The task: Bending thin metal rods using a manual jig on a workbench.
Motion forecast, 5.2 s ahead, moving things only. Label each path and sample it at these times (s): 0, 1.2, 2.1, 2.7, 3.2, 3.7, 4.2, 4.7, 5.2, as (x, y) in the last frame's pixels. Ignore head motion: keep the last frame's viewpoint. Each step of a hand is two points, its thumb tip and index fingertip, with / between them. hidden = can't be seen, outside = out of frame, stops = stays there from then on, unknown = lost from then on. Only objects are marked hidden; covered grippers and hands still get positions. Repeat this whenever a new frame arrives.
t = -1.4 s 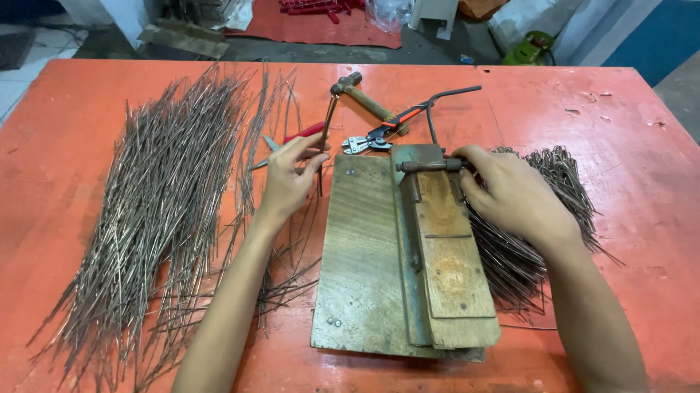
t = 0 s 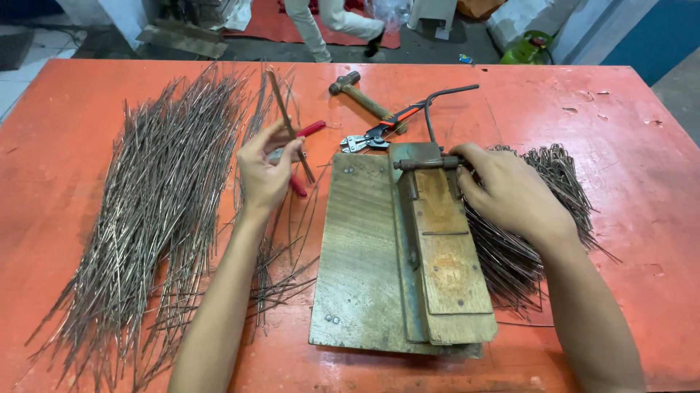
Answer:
small bunch of thin metal rods: (290, 128) (395, 105) (427, 148) (427, 157) (429, 158) stops
bent metal lever handle of the jig: (428, 109) (428, 109) (428, 109) (428, 109) (428, 109) (434, 79) (436, 74) (460, 54) (477, 47)
left hand: (301, 142)/(290, 117) (405, 115)/(391, 94) (437, 145)/(428, 130) (434, 147)/(428, 140) (433, 148)/(425, 140) (433, 148)/(426, 140) (416, 195)/(409, 137) (418, 247)/(410, 171) (411, 244)/(406, 173)
right hand: (461, 174)/(455, 158) (477, 168)/(463, 150) (487, 162)/(468, 144) (489, 141)/(482, 150) (442, 132)/(454, 163) (436, 147)/(450, 152) (440, 148)/(452, 149) (450, 126)/(452, 128) (458, 146)/(464, 124)

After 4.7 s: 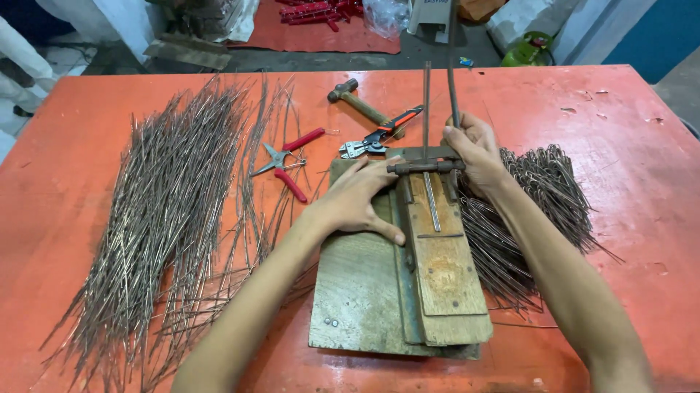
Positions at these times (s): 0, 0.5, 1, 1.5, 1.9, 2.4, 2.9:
bent metal lever handle of the jig: (451, 60) (466, 52) (473, 69) (568, 221) (535, 276) (536, 276) (548, 258)
left hand: (413, 250)/(405, 175) (407, 247)/(401, 177) (405, 245)/(404, 173) (409, 246)/(399, 177) (410, 250)/(400, 177) (445, 222)/(412, 166) (445, 221)/(411, 163)
right hand: (444, 131)/(446, 132) (451, 150)/(457, 128) (454, 159)/(460, 134) (447, 171)/(466, 166) (453, 175)/(464, 181) (454, 174)/(466, 181) (469, 166)/(466, 168)

